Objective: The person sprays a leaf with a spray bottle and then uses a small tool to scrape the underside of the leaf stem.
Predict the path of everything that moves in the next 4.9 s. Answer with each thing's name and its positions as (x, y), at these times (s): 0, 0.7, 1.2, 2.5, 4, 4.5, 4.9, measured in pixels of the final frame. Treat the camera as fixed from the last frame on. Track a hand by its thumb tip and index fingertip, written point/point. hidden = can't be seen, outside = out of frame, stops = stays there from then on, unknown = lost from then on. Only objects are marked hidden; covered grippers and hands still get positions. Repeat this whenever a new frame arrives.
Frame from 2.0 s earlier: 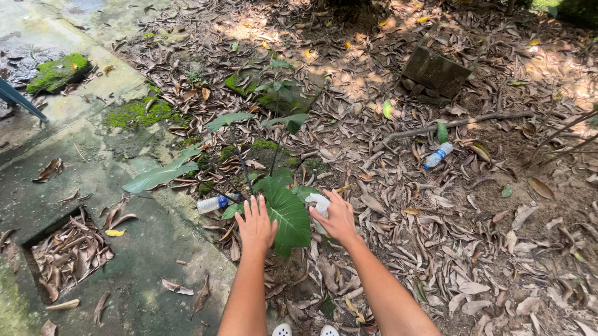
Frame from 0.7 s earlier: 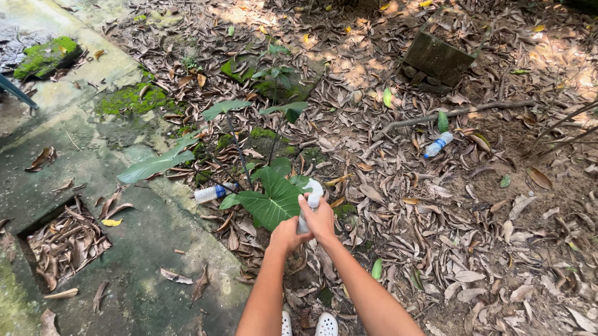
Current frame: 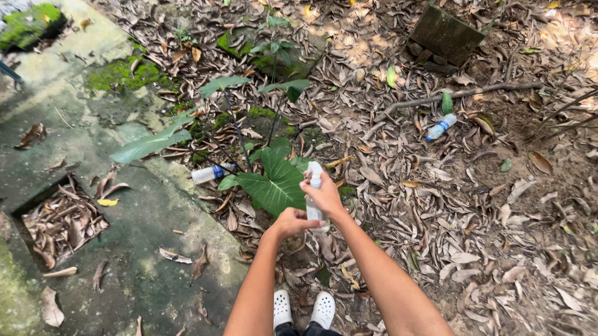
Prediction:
translucent white spray bottle: (315, 201) (306, 243) (300, 248) (316, 238) (339, 245) (338, 251) (336, 255)
left hand: (320, 227)/(311, 226) (308, 224)/(299, 214) (306, 229)/(291, 221) (282, 249)/(283, 253) (304, 245)/(306, 247) (306, 241)/(302, 238) (307, 240)/(301, 239)
right hand: (302, 185)/(305, 173) (294, 214)/(301, 214) (286, 223)/(292, 221) (301, 220)/(301, 218) (325, 232)/(324, 233) (321, 235)/(320, 232) (321, 238)/(321, 233)

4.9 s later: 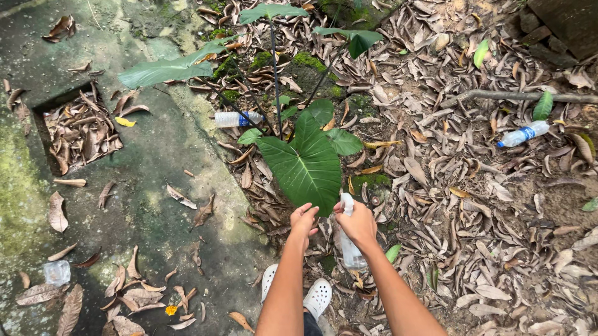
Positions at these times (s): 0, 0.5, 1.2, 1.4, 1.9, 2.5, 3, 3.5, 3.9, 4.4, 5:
translucent white spray bottle: (350, 237) (354, 244) (364, 248) (368, 245) (377, 240) (373, 225) (362, 212) (349, 211) (339, 217) (338, 233) (349, 249)
large heart-shaped green leaf: (305, 165) (305, 165) (302, 177) (300, 177) (299, 183) stops
left hand: (318, 207)/(311, 204) (317, 205)/(311, 202) (307, 222)/(299, 219) (303, 224)/(295, 220) (298, 231)/(289, 226) (301, 232)/(293, 228) (301, 230)/(292, 225) stops
right hand: (338, 215)/(338, 208) (342, 220)/(342, 222) (347, 229)/(348, 226) (354, 231)/(351, 226) (359, 221)/(360, 219) (359, 216)/(353, 210) (352, 200)/(350, 196) (338, 201)/(336, 199) (327, 212)/(325, 206) (327, 226)/(326, 221) (334, 236)/(331, 233)

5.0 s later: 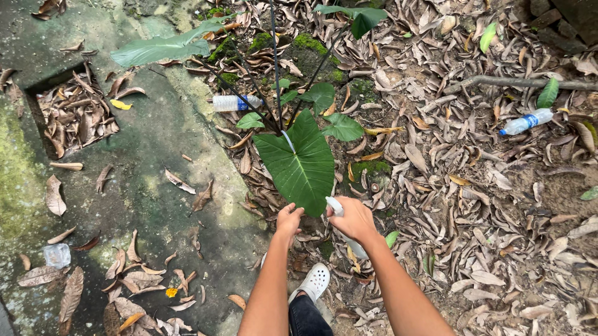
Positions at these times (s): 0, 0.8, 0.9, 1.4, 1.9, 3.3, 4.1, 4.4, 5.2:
translucent white spray bottle: (349, 231) (361, 248) (363, 249) (369, 252) (373, 249) (381, 226) (372, 201) (368, 198) (356, 204)
right hand: (334, 218)/(331, 215) (345, 236)/(345, 229) (348, 236)/(347, 231) (355, 238)/(352, 232) (356, 230)/(357, 226) (366, 209)/(361, 203) (357, 185)/(354, 178) (355, 182)/(352, 177) (345, 188)/(343, 183)

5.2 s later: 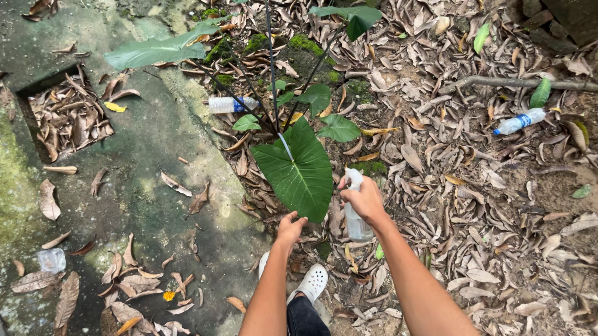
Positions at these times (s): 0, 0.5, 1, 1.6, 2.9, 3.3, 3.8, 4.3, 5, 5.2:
translucent white spray bottle: (356, 209) (338, 212) (337, 214) (341, 221) (362, 245) (366, 248) (372, 254) stops
right hand: (343, 194)/(341, 189) (325, 201)/(321, 193) (324, 203)/(320, 195) (327, 212)/(322, 203) (345, 233)/(344, 229) (349, 237)/(347, 232) (355, 241)/(352, 235) stops

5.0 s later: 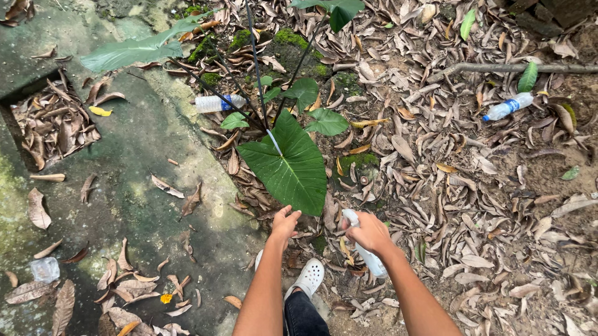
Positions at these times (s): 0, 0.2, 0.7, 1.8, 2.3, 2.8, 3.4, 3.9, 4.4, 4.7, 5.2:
translucent white spray bottle: (366, 246) (367, 247) (360, 242) (353, 241) (349, 239) (350, 237) (345, 236) (340, 242) (336, 237) stops
right hand: (351, 235)/(347, 229) (350, 233)/(347, 229) (343, 229)/(341, 223) (336, 224)/(336, 221) (333, 225)/(331, 219) (332, 216)/(335, 213) (326, 209)/(334, 213) (326, 217)/(328, 203) (318, 212)/(327, 213) stops

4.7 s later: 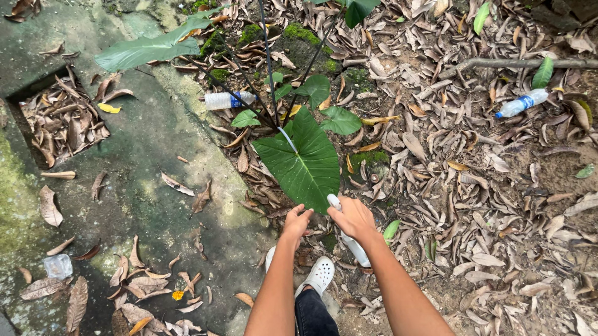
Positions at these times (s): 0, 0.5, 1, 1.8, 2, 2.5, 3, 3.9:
translucent white spray bottle: (349, 234) (349, 234) (351, 238) (353, 240) (354, 238) (360, 231) (359, 227) (361, 220)
large heart-shaped green leaf: (301, 161) (300, 161) (300, 161) (300, 161) (299, 161) (299, 164) (297, 168) (293, 176)
left hand: (311, 211)/(302, 205) (310, 211)/(302, 205) (310, 211)/(301, 206) (310, 211)/(301, 205) (310, 211)/(301, 206) (309, 213)/(300, 207) (306, 217)/(297, 212) (299, 223)/(289, 218)
right hand: (331, 209)/(339, 209) (332, 208)/(337, 208) (335, 213)/(340, 213) (337, 217)/(342, 213) (338, 218)/(343, 213) (344, 206)/(347, 205) (344, 203)/(346, 202) (346, 200)/(346, 195)

